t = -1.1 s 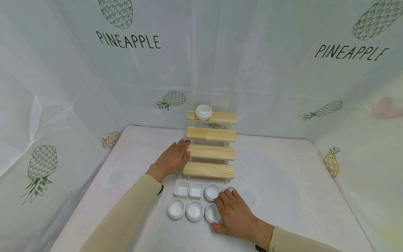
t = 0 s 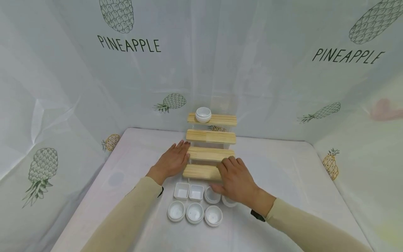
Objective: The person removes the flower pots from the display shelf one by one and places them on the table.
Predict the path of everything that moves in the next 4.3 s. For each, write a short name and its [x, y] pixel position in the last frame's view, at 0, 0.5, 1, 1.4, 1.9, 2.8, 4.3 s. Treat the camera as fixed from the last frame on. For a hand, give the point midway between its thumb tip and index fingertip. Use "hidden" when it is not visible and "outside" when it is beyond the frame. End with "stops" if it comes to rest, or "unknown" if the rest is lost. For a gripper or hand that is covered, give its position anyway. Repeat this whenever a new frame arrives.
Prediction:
round white flower pot: [203, 114] [203, 114] [202, 113] [204, 115] [206, 121] [217, 149] [234, 217]
right hand: [216, 178] [212, 121] [205, 115] [207, 117] [210, 122] [221, 151] [236, 221]

